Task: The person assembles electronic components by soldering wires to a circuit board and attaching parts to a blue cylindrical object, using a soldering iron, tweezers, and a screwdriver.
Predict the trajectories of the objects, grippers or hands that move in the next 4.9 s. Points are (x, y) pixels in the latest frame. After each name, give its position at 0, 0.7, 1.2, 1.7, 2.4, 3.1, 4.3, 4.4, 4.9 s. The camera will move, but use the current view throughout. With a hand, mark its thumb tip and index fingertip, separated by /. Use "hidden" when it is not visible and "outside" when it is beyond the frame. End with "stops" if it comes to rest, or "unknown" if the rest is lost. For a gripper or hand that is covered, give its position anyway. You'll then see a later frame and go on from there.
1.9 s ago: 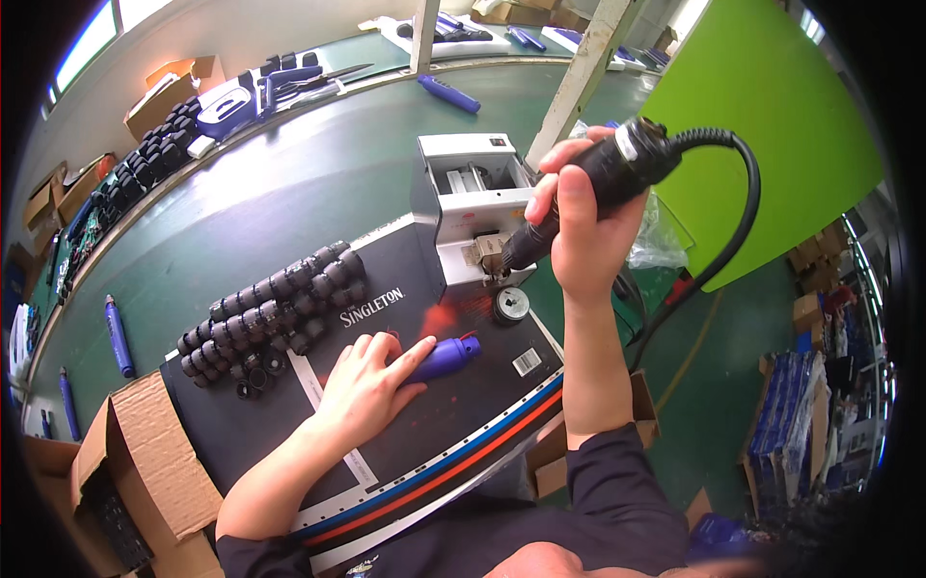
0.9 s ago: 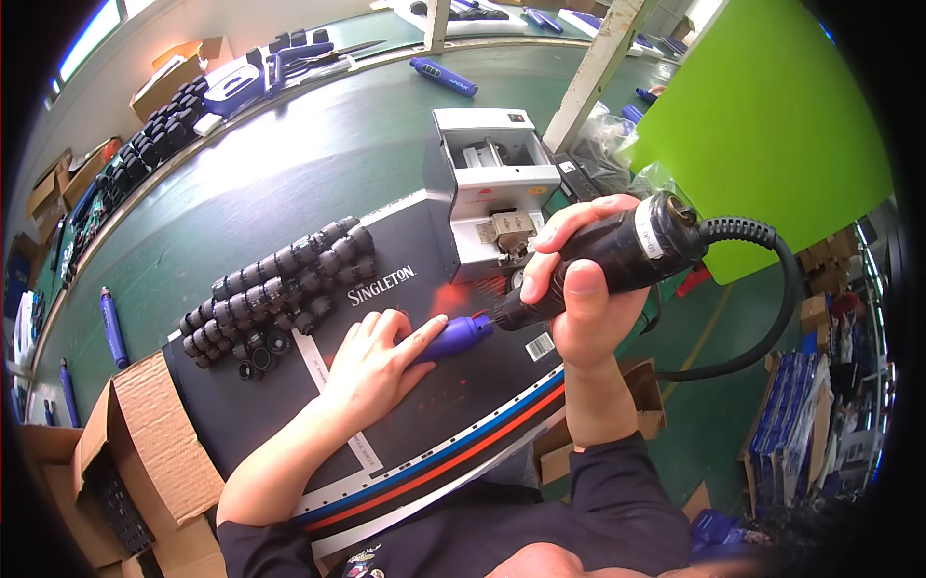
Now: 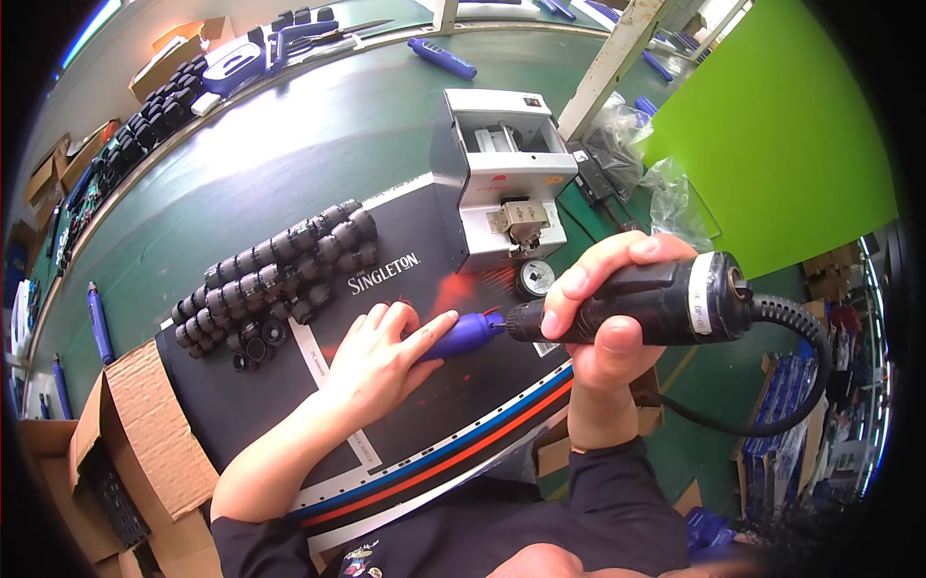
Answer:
black corded electric screwdriver: (634, 303) (611, 288) (591, 253) (577, 265) stops
blue cylindrical handle: (453, 337) (453, 336) (431, 326) (225, 257) (373, 300) (382, 315) (378, 325) (372, 314) (144, 266)
black plastic end cap: hidden hidden hidden hidden (459, 276) (448, 307) (452, 300) (440, 290) (135, 236)
left hand: (432, 364)/(450, 317) (433, 364)/(451, 317) (426, 344)/(435, 295) (263, 259)/(262, 217) (369, 322)/(378, 263) (379, 332)/(387, 271) (401, 332)/(388, 275) (394, 321)/(375, 264) (155, 281)/(134, 269)
right hand: (610, 340)/(646, 234) (592, 314)/(596, 220) (597, 228)/(602, 217) (381, 227)/(367, 198) (463, 288)/(473, 242) (452, 319)/(456, 281) (478, 271)/(460, 296) (491, 269)/(459, 298) (363, 208)/(359, 162)

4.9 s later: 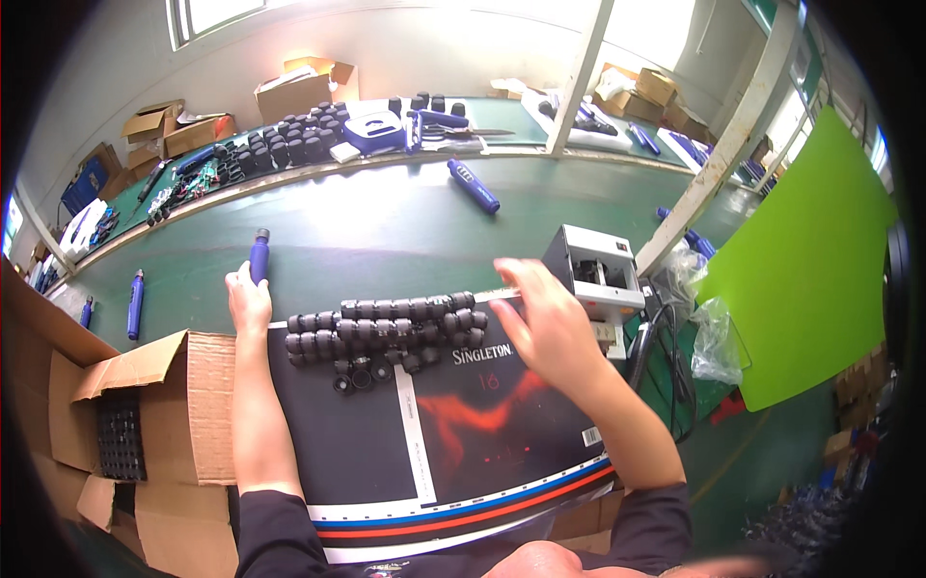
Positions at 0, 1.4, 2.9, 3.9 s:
black corded electric screwdriver: (641, 347) (639, 366) (693, 340) (685, 362)
blue cylindrical handle: (259, 263) (206, 298) stops
blue cylindrical handle: (475, 186) (520, 411) (515, 404) (523, 404)
black plastic end cap: (262, 234) (219, 262) stops
left hand: (264, 281)/(246, 260) (503, 435)/(518, 399) (497, 422)/(511, 383) (501, 424)/(511, 390)
right hand: (500, 299)/(506, 264) (631, 350)/(657, 345) (679, 326)/(698, 301) (704, 341)/(703, 315)

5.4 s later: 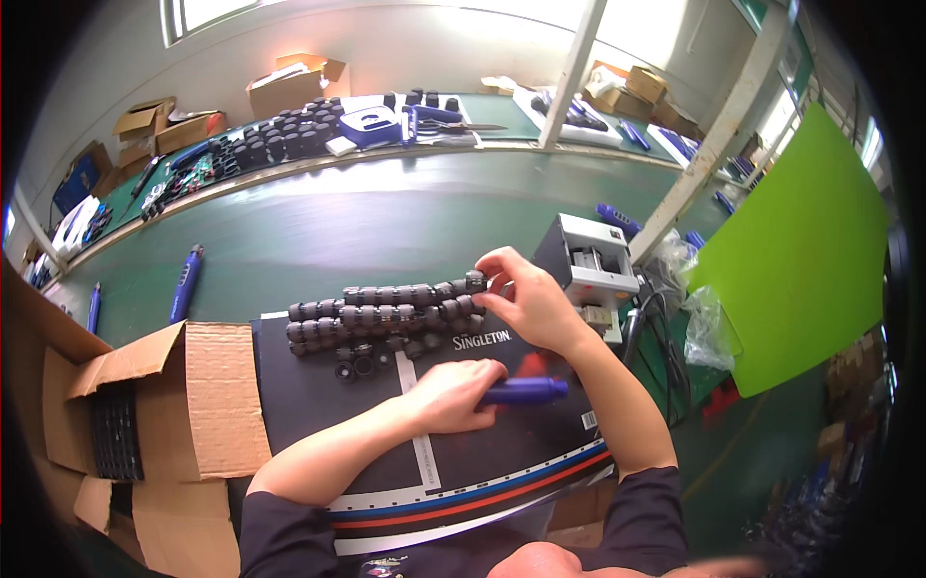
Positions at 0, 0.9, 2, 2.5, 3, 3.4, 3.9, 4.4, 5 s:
blue cylindrical handle: (517, 390) (495, 382) (500, 390) (509, 385) (510, 377) (330, 205) (242, 256) (240, 272) (240, 272)
blue cylindrical handle: (619, 220) (619, 220) (619, 220) (619, 220) (619, 220) (619, 220) (619, 220) (565, 210) (506, 367)
black plastic end cap: (476, 280) (553, 379) (546, 391) (552, 381) (554, 373) (354, 158) (240, 229) stops
left hand: (490, 407)/(499, 377) (471, 395)/(487, 363) (481, 394)/(519, 367) (487, 401)/(519, 362) (488, 390)/(517, 352) (340, 234)/(313, 196) (247, 273)/(226, 250) (360, 259)/(360, 224) (511, 403)/(508, 371)
right hand: (480, 301)/(484, 273) (557, 391)/(555, 365) (548, 389)/(546, 386) (551, 383)/(547, 377) (557, 371)/(552, 366) (594, 339)/(570, 307) (623, 223)/(619, 224) (582, 228)/(589, 211) (566, 390)/(587, 368)

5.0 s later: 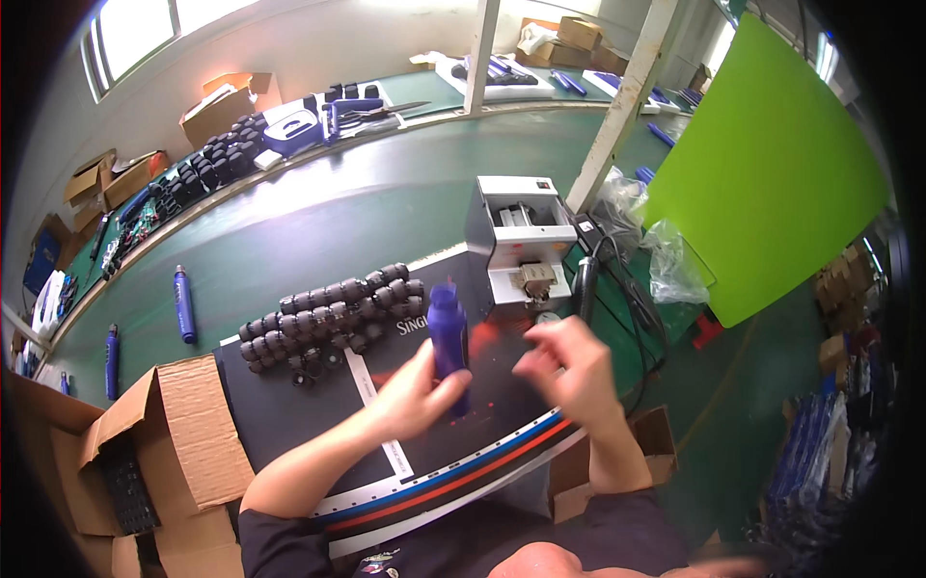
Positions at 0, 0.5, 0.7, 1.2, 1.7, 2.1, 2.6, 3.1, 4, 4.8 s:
black corded electric screwdriver: (584, 289) (611, 309) (678, 302) (629, 243) (627, 235) (609, 274) (601, 284) (567, 279) (593, 314) (588, 310)
blue cylindrical handle: (449, 347) (468, 359) (469, 351) (465, 347) (472, 350) (472, 356) stops
left hand: (470, 380)/(464, 348) (455, 377)/(450, 351) (447, 370)/(450, 338) (447, 376)/(457, 337) (451, 377)/(462, 341) (455, 377)/(458, 340) (452, 365)/(464, 340) (453, 364)/(464, 338) (463, 379)/(468, 337) (464, 380)/(473, 340)
right hand: (524, 359)/(543, 332) (616, 281)/(613, 273) (706, 274)/(681, 241) (602, 231)/(628, 198) (605, 221)/(628, 200) (600, 279)/(621, 232) (600, 288)/(620, 239) (545, 292)/(568, 248) (582, 265)/(587, 258) (434, 305)/(422, 276)

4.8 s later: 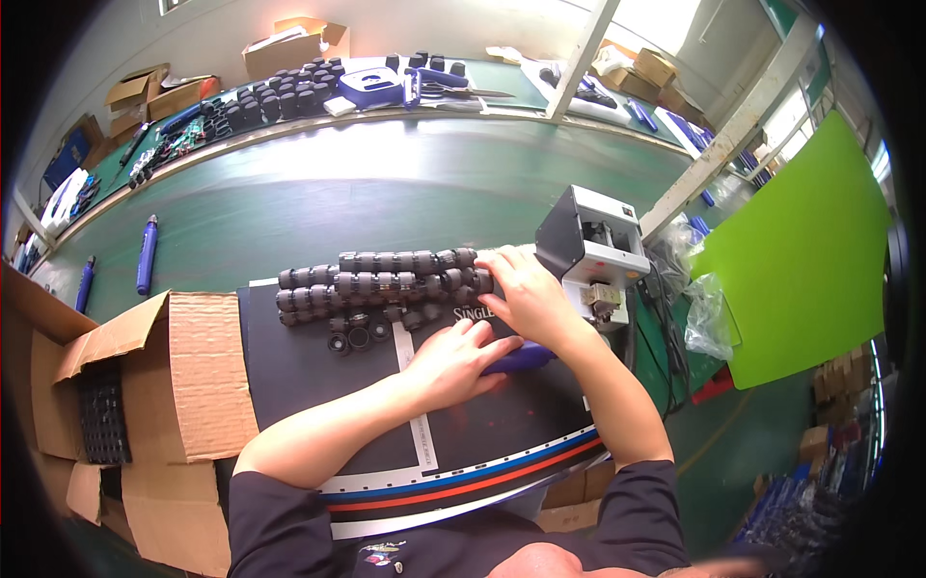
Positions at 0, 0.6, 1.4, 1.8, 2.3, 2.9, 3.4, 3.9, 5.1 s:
blue cylindrical handle: (518, 358) (527, 356) (512, 365) (516, 365) (515, 364) (519, 373) (520, 378) (522, 429) (519, 403)
black plastic end cap: (483, 277) (585, 354) (561, 371) (562, 369) (568, 350) (579, 328) (575, 370) (581, 427) (579, 399)
left hand: (498, 379)/(517, 341) (488, 372)/(522, 339) (476, 373)/(510, 344) (481, 381)/(514, 342) (510, 389)/(513, 341) (521, 373)/(530, 374) (512, 401)/(524, 358) (507, 447)/(536, 405) (503, 424)/(536, 381)
right hand: (487, 297)/(483, 266) (578, 369)/(586, 339) (556, 370)/(555, 372) (565, 360)/(553, 370) (589, 347)/(553, 348) (593, 346)/(552, 354) (614, 355)/(569, 343) (618, 390)/(549, 374) (614, 383)/(566, 370)

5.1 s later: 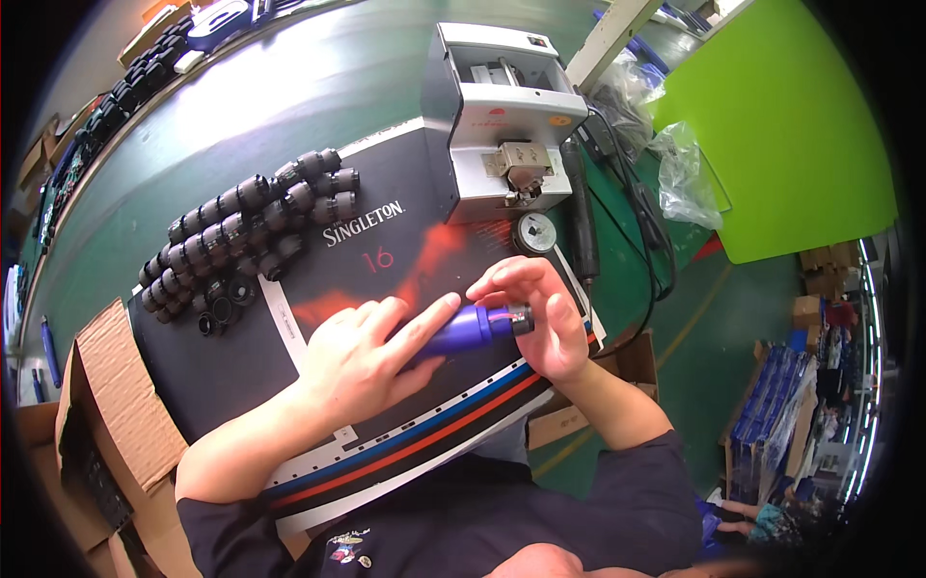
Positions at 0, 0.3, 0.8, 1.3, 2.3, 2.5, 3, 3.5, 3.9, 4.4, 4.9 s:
blue cylindrical handle: (446, 332) (432, 309) (430, 301) (430, 305) hidden (103, 219) (72, 287) stops
black plastic end cap: (521, 319) (508, 289) (506, 277) (508, 277) hidden (109, 187) (91, 204) (68, 228) stops
left hand: (430, 365)/(455, 302) (417, 342)/(431, 273) (414, 335)/(422, 276) (417, 338)/(422, 278) (153, 151)/(134, 121) (145, 209)/(127, 201) (119, 174)/(105, 163) (214, 220)/(199, 212) (258, 315)/(225, 278) (289, 318)/(262, 287) (272, 314)/(250, 289)
right hand: (568, 292)/(496, 278) (516, 308)/(500, 256) (514, 290)/(500, 254) (519, 292)/(502, 255) (513, 295)/(496, 255) (507, 291)/(490, 262) (503, 280)/(484, 266) (450, 302)/(447, 288) (293, 275)/(283, 250) (311, 270)/(296, 235) (297, 275)/(296, 249)

